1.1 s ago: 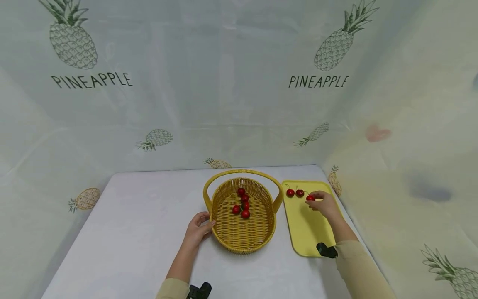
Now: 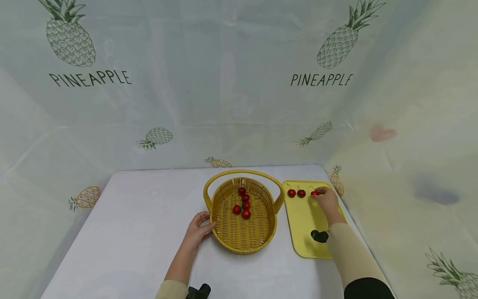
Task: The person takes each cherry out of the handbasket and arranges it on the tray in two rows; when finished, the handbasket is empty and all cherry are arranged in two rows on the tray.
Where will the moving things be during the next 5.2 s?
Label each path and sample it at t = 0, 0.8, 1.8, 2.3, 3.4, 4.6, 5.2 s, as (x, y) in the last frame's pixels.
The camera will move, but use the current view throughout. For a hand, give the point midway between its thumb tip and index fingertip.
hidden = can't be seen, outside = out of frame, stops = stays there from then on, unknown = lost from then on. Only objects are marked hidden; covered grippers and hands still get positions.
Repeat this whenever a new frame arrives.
right hand: (318, 196) (316, 195) (316, 194) (313, 197) (294, 214) (257, 225) (250, 218)

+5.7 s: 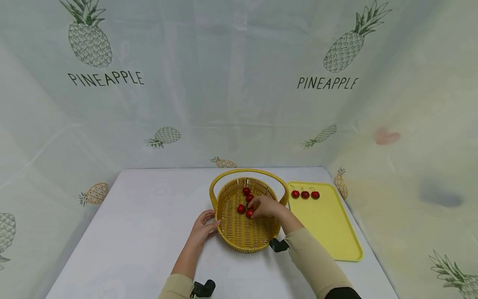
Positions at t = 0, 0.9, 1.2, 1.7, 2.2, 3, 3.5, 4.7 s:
red cherry: (250, 213) (250, 214) (250, 214) (255, 218) (263, 221) (286, 226) (301, 223) (320, 201)
right hand: (251, 215) (249, 218) (249, 218) (256, 223) (263, 228) (287, 232) (303, 228) (322, 203)

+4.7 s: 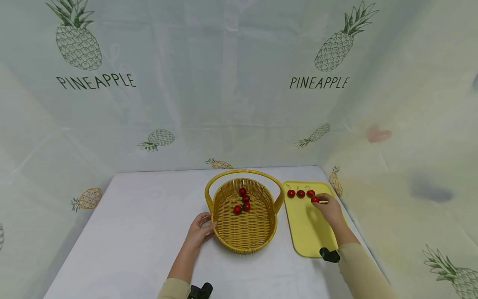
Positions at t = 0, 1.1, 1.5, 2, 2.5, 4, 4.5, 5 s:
right hand: (317, 202) (325, 197) (324, 196) (326, 196) (326, 196) (320, 202) (308, 208) (295, 213)

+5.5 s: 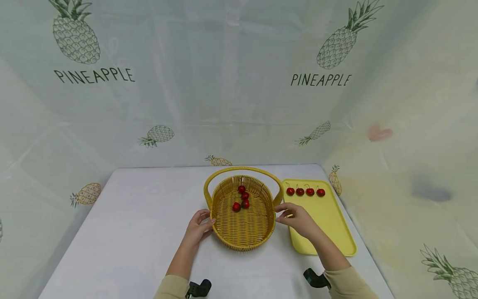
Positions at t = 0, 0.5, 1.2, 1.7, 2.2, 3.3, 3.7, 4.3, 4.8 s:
red cherry: (236, 207) (236, 207) (236, 207) (236, 207) (235, 207) (235, 209) (239, 213) (249, 216) (260, 221)
right hand: (278, 217) (259, 217) (244, 212) (238, 209) (233, 209) (234, 214) (240, 218) (250, 222) (260, 226)

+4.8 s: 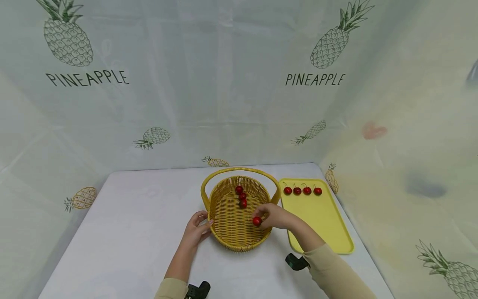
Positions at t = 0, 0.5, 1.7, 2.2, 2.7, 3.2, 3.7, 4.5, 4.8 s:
red cherry: (257, 221) (273, 220) (293, 214) (294, 211) (294, 207) stops
right hand: (258, 226) (273, 225) (294, 220) (294, 214) (296, 210) stops

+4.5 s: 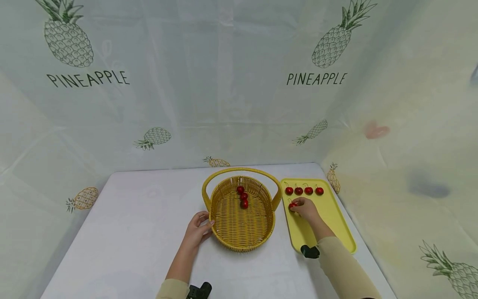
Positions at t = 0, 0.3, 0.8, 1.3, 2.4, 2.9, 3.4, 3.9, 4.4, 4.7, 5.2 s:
right hand: (295, 209) (295, 208) (297, 210) (285, 218) (253, 219) (248, 212) (245, 208) (243, 208) stops

